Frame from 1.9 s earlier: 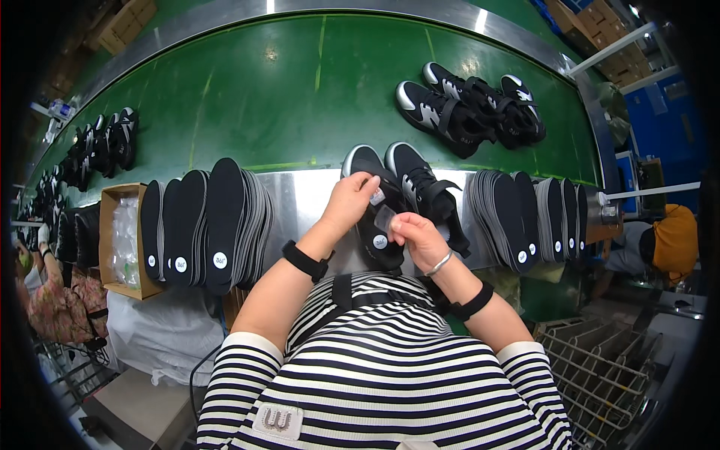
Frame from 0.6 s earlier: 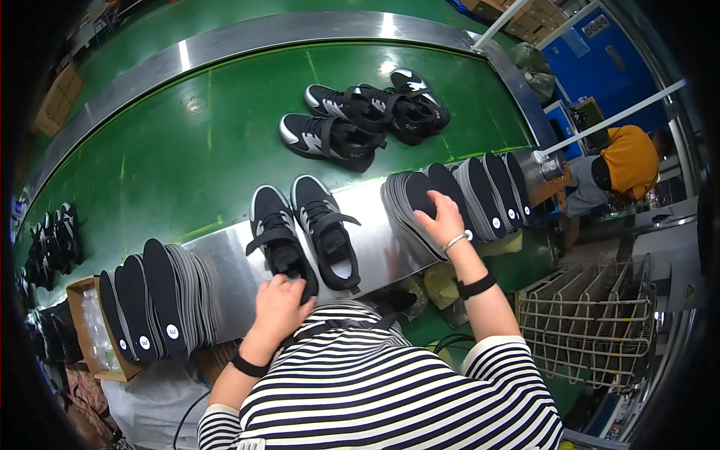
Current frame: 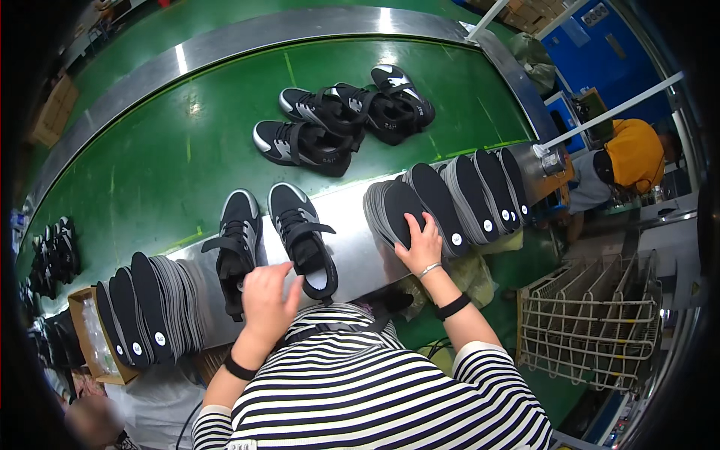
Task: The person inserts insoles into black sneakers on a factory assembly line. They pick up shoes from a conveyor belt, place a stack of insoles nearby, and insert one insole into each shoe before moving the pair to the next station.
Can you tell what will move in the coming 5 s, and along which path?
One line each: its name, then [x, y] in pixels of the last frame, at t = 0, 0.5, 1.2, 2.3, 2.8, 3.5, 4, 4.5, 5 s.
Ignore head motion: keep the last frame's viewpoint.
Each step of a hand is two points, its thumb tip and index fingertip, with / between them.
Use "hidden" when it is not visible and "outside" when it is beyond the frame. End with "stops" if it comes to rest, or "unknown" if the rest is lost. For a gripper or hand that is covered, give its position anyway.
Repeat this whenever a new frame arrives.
black and silver sneaker: [237, 250] [237, 250] [237, 250] [237, 250] [237, 250] [237, 250] [240, 247] [169, 210] [138, 196]
black and silver sneaker: [302, 238] [307, 232] [306, 253] [309, 244] [309, 244] [312, 246] [309, 250] [229, 214] [169, 173]
black and silver sneaker: [304, 147] [304, 147] [304, 147] [304, 147] [304, 147] [304, 147] [304, 147] [304, 147] [257, 151]
black and silver sneaker: [318, 112] [318, 112] [318, 112] [318, 112] [318, 112] [318, 112] [318, 112] [318, 112] [285, 115]
black insole: [436, 205] [435, 194] [414, 249] hidden hidden [320, 276] [312, 282] hidden hidden
left hand: [298, 282]/[288, 266] [321, 265]/[297, 216] [314, 236]/[308, 226] [317, 226]/[315, 230] [316, 228]/[314, 231] [317, 238]/[321, 233] [267, 284]/[249, 285] [205, 226]/[189, 206] [326, 148]/[306, 124]
right hand: [398, 244]/[408, 214] [429, 219]/[440, 199] [428, 238]/[428, 240] [341, 270]/[347, 266] [348, 276]/[355, 272] [329, 252]/[328, 257] [343, 277]/[340, 262] [343, 271]/[343, 255] [350, 279]/[349, 261]

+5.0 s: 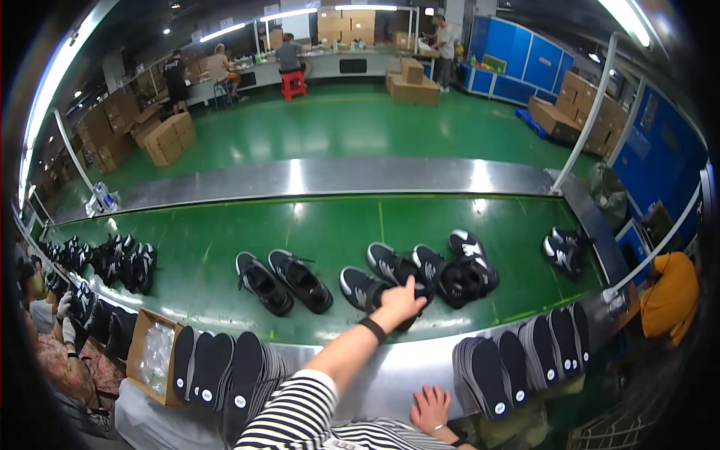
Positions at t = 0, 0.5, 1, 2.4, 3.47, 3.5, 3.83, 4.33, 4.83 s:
black and silver sneaker: [370, 295] [366, 339] [361, 366] [369, 372] [369, 372] [369, 372] [369, 372] [375, 367] [381, 369]
black and silver sneaker: [396, 269] [403, 339] [414, 367] stops
stack of black insoles: [483, 377] [483, 377] [483, 377] [461, 371] [480, 372] [479, 371] [478, 365] [480, 379] [480, 379]
black insole: hidden hidden hidden hidden [483, 373] [482, 372] [483, 363] [499, 364] [392, 386]
left hand: [423, 301]/[410, 277] [398, 370]/[400, 359] [362, 396]/[351, 386] [404, 367]/[404, 347] [401, 369]/[404, 342] [393, 370]/[395, 344] [362, 389]/[352, 376] [378, 383]/[385, 368] [387, 359]/[388, 359]
right hand: [414, 407]/[418, 394] [422, 401]/[435, 384] [439, 401]/[435, 384] [451, 391]/[478, 368] [478, 376]/[482, 372] [478, 376]/[484, 372] [470, 385]/[493, 355] [484, 381]/[502, 363] [395, 395]/[401, 392]

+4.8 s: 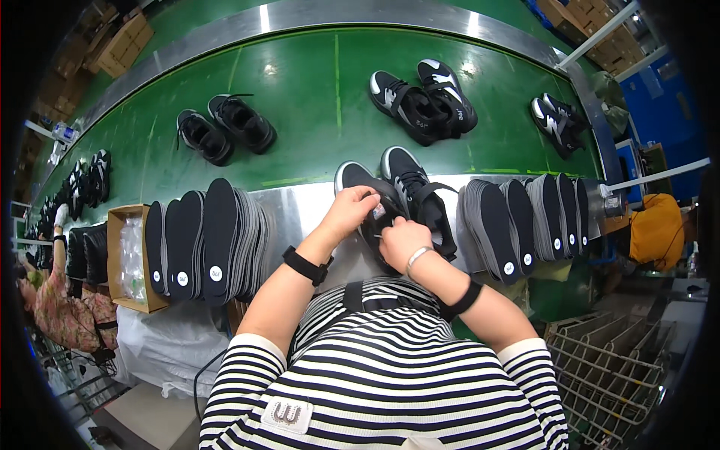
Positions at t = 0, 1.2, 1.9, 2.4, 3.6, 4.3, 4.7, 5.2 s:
black and silver sneaker: [371, 211] [372, 215] [374, 216] [350, 225] [350, 225] [350, 225] [338, 210] [331, 207]
black and silver sneaker: [421, 200] [421, 200] [421, 200] [421, 200] [421, 200] [421, 200] [421, 200] [403, 201]
black insole: [386, 233] [385, 243] [393, 246] hidden hidden hidden hidden [324, 233]
black insole: [520, 223] [520, 223] [520, 223] [520, 223] [520, 223] [520, 223] [511, 208] [529, 187]
left hand: [378, 197]/[378, 198] [380, 197]/[379, 196] [381, 204]/[383, 203] [384, 239]/[385, 229] [470, 148]/[446, 142] [496, 152]/[481, 137] [349, 272]/[347, 256] [417, 235]/[407, 192]
right hand: [390, 244]/[396, 240] [392, 249]/[397, 247] [385, 224]/[383, 230] [395, 245]/[394, 248] [523, 295]/[510, 294] [529, 274]/[537, 270] [500, 232]/[515, 226] [517, 210]/[528, 209]

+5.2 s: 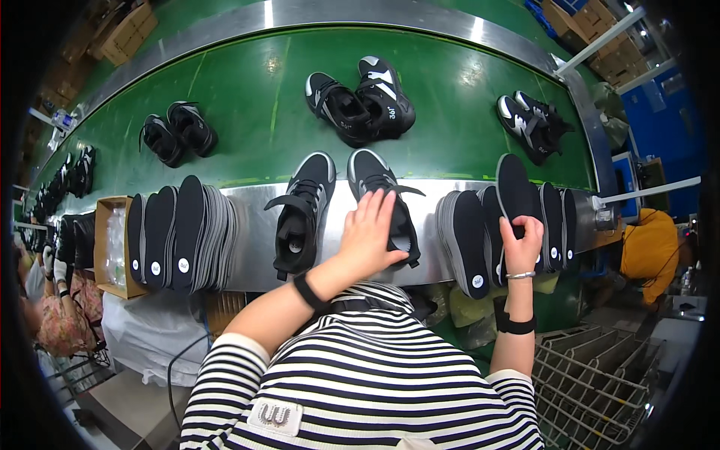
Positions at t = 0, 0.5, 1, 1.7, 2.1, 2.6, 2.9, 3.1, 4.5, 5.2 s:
black and silver sneaker: [304, 214] [304, 214] [304, 214] [304, 214] [304, 214] [304, 214] [304, 214] [304, 214] [304, 214] [323, 212]
black and silver sneaker: [382, 206] [387, 219] [385, 225] [386, 226] [385, 225] [389, 229] [391, 233] [388, 231] [394, 231] [373, 209]
black insole: [516, 200] [451, 279] [431, 282] [397, 258] [395, 250] [401, 247] [404, 251] hidden hidden hidden
left hand: [397, 241]/[389, 197] [397, 214]/[396, 199] [400, 217]/[397, 213] [401, 211]/[395, 212] [399, 212]/[396, 210] [400, 212]/[397, 211] [398, 215]/[395, 211] [398, 220]/[397, 219] [104, 248]/[85, 248] [368, 247]/[347, 217]
right hand: [503, 222]/[516, 223] [455, 282]/[445, 273] [423, 269]/[428, 278] [412, 267]/[414, 266] [398, 260]/[400, 259] [411, 273]/[410, 270] [406, 281]/[410, 266] [396, 246]/[394, 248] [409, 287]/[412, 267] [369, 268]/[378, 257]

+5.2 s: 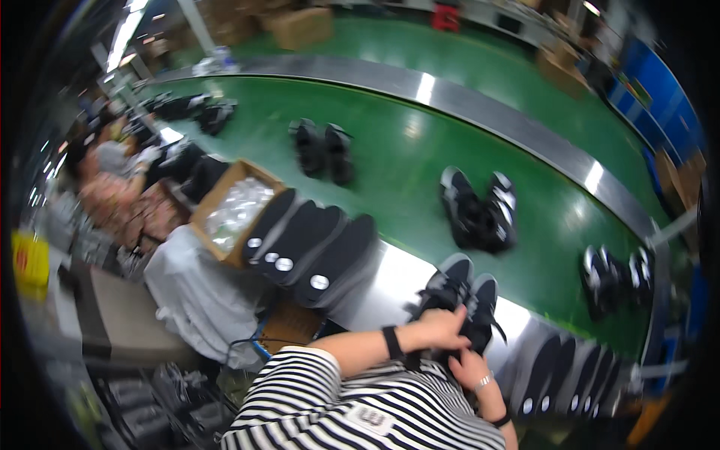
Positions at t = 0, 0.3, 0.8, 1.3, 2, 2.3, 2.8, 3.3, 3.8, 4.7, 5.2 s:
black and silver sneaker: [440, 298] [438, 285] [359, 163] stops
black and silver sneaker: [478, 315] [480, 303] [396, 173] [388, 159] stops
black and silver sneaker: [461, 208] [461, 208] [461, 208] [443, 200] [432, 205] [436, 197] [444, 218] [450, 292] [432, 292] stops
black and silver sneaker: [501, 211] [501, 211] [501, 211] [497, 211] [484, 210] [495, 217] [488, 250] [483, 321] [484, 327] stops
left hand: [463, 342]/[457, 312] [457, 310]/[456, 304] [391, 160]/[390, 141] [478, 235]/[474, 224] [481, 243]/[463, 224] [489, 228]/[484, 217] [478, 260]/[471, 242] [426, 331]/[444, 325] [478, 341]/[489, 321] [484, 319]/[483, 316] [486, 355]/[487, 352]
right hand: [450, 359]/[458, 353] [476, 347]/[478, 332] [461, 357]/[474, 344] [459, 361]/[471, 348] [452, 355]/[465, 341] [453, 352]/[466, 338] [456, 342]/[467, 333] [469, 343]/[482, 332] [479, 349]/[489, 336] [474, 354]/[477, 353] [490, 356]/[490, 350]

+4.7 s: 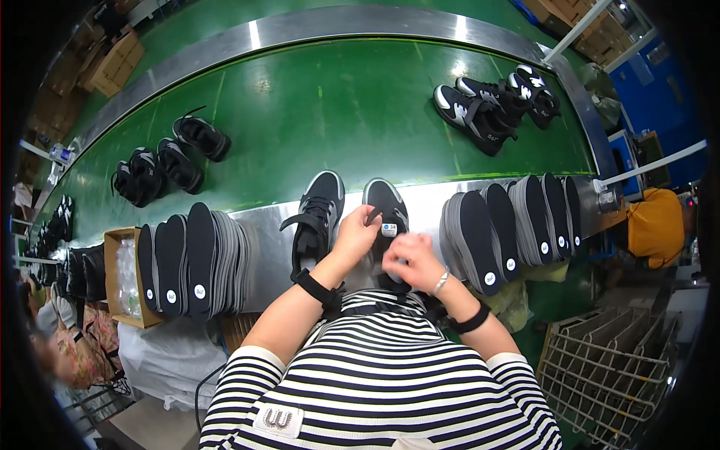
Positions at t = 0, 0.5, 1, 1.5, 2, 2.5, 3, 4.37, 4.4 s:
black and silver sneaker: [316, 225] [316, 225] [316, 225] [316, 225] [316, 225] [323, 230] [336, 235] [342, 239] [343, 239]
black insole: [555, 214] [555, 214] [555, 214] [555, 214] [535, 209] [356, 232] [340, 257] [359, 263] [360, 263]
left hand: [380, 219]/[379, 216] [394, 259]/[396, 254] [111, 272]/[109, 269] [247, 221]/[245, 202] [293, 234]/[272, 216] [333, 248]/[332, 227] [341, 222]/[339, 223] stops
right hand: [390, 262]/[392, 259] [402, 257]/[400, 251] [447, 235]/[446, 232] [524, 218]/[536, 212] [537, 228]/[550, 220] [399, 264]/[404, 252] [353, 263]/[360, 259] [373, 286]/[375, 281] [376, 289]/[376, 283]

